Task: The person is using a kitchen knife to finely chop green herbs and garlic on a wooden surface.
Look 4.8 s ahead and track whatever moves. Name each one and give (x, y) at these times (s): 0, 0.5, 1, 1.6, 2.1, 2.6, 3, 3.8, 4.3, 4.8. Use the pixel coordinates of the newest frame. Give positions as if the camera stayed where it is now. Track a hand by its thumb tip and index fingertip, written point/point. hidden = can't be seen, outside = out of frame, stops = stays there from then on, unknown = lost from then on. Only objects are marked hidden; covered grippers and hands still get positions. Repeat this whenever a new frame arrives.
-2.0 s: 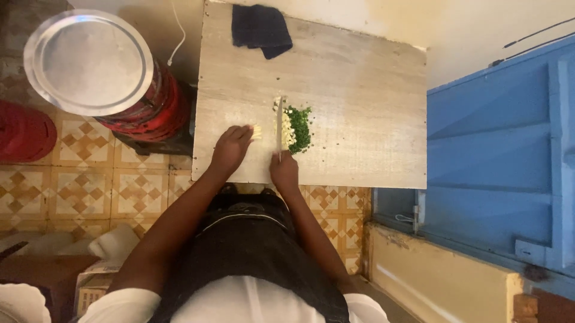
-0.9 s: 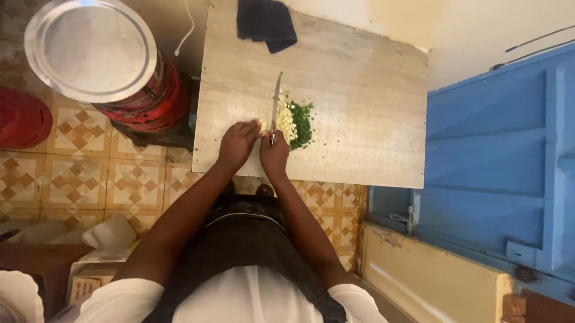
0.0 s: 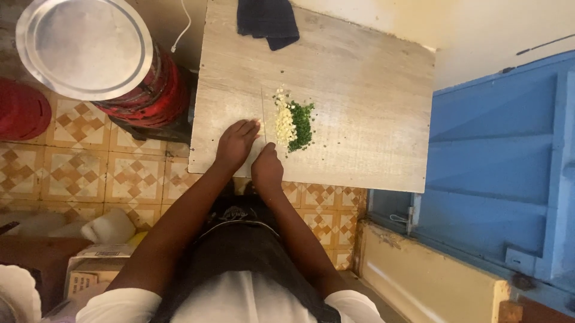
kitchen knife: (264, 118) (261, 112) (259, 122) (262, 131) (256, 111) (258, 123) (260, 143) (260, 138) (258, 152) (269, 137)
left hand: (259, 135)/(260, 126) (262, 135)/(262, 129) (255, 131)/(254, 124) (259, 134)/(258, 128) (256, 133)/(257, 126) (255, 132)/(257, 127) (256, 133)/(257, 126) (257, 132)/(256, 127) (255, 132)/(254, 125) (252, 142)/(252, 136)
right hand: (264, 153)/(266, 154) (263, 140)/(268, 145) (261, 156)/(271, 148) (263, 160)/(270, 163) (255, 136)/(261, 144) (258, 158)/(271, 151) (256, 176)/(271, 166) (262, 171)/(272, 163) (256, 188)/(270, 177) (269, 165)/(277, 168)

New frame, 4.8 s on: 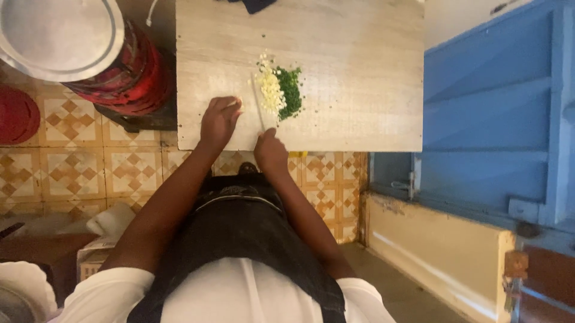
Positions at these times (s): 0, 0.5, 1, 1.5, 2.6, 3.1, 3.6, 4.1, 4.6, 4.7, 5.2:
kitchen knife: (258, 106) (241, 102) (238, 95) (244, 121) (240, 95) (240, 88) (242, 109) (240, 103) (247, 112) (247, 114) (273, 96)
right hand: (261, 135)/(269, 138) (244, 131)/(250, 137) (239, 122)/(246, 127) (241, 159)/(253, 144) (241, 128)/(254, 121) (246, 121)/(258, 114) (244, 137)/(250, 142) (246, 136)/(258, 130) (245, 150)/(255, 135) (245, 153)/(257, 140) (270, 128)/(278, 132)

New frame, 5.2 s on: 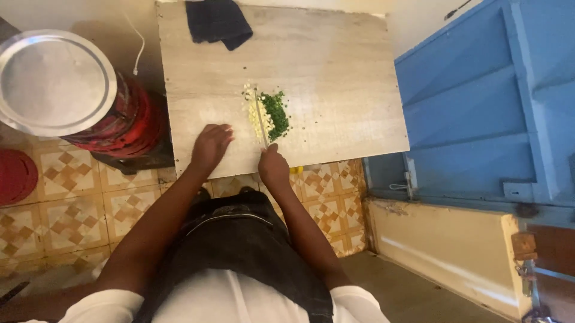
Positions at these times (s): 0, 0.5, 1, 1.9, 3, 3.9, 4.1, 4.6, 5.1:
kitchen knife: (261, 120) (268, 140) (307, 122) (305, 133) (307, 139) (248, 131) (248, 130) (248, 126) (244, 118)
bunch of garlic strips: (231, 133) (242, 131) (242, 125) stops
left hand: (233, 138)/(233, 133) (250, 138)/(244, 117) (249, 138)/(247, 136) (240, 147)/(239, 133) (244, 132)/(244, 127) stops
right hand: (263, 150)/(271, 153) (268, 157)/(273, 160) (304, 147)/(310, 146) (397, 138)/(388, 114) (301, 158)/(306, 151) (255, 162)/(259, 165) (255, 160)/(260, 164) (256, 162)/(258, 159) (250, 151)/(259, 142)

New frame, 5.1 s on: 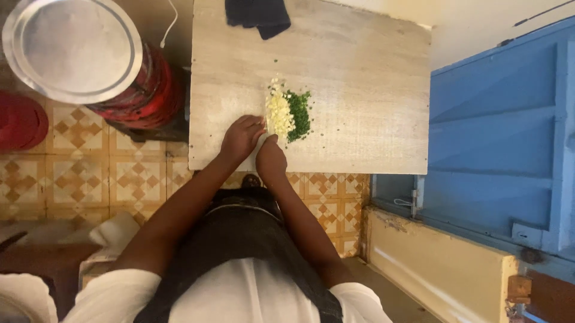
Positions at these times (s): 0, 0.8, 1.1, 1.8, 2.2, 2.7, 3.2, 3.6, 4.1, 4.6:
kitchen knife: (266, 115) (270, 132) (268, 120) (269, 143) (268, 144) (267, 122) (276, 119) (265, 126) (264, 115) (266, 137)
right hand: (266, 150)/(276, 141) (272, 167)/(279, 163) (269, 152)/(278, 146) (274, 178)/(285, 170) (266, 178)/(278, 170) (268, 159)/(279, 146) (278, 156)/(287, 149) (269, 162)/(272, 162) (264, 149)/(277, 143) (266, 176)/(271, 163)

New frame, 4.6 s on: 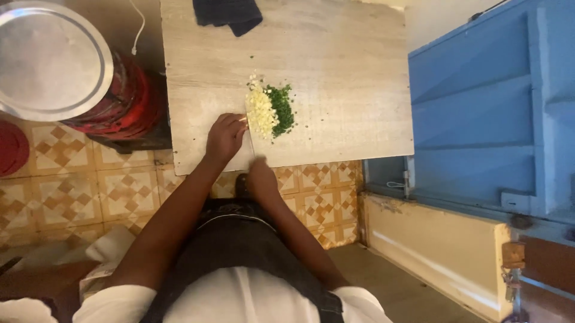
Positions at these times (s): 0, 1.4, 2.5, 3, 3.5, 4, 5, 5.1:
kitchen knife: (251, 136) (244, 113) (249, 126) (240, 116) (240, 115) (244, 139) (239, 122) (238, 119)
right hand: (255, 175)/(259, 162) (244, 142)/(255, 142) (254, 155)/(260, 159) (245, 147)/(250, 152) (246, 146)/(255, 144) (249, 174)/(254, 162) (247, 151)/(252, 156) (248, 150)/(252, 154)

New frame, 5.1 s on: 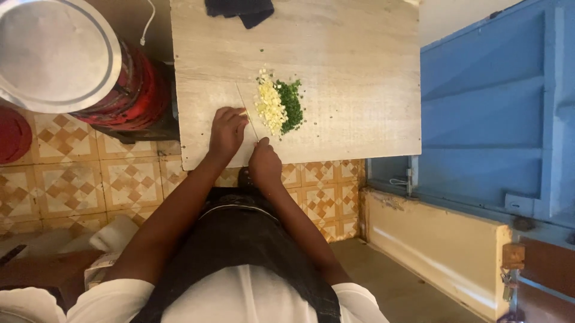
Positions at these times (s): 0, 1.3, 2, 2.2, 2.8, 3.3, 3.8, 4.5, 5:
kitchen knife: (248, 115) (262, 108) (248, 117) (256, 114) (254, 120) (251, 119) (250, 119) (244, 109) (248, 134)
right hand: (257, 146)/(261, 150) (264, 140)/(271, 138) (251, 147)/(258, 154) (256, 143)/(263, 150) (260, 145)/(266, 151) (257, 146)/(264, 152) (256, 147)/(263, 151) (251, 147)/(258, 143) (252, 167)/(265, 159)

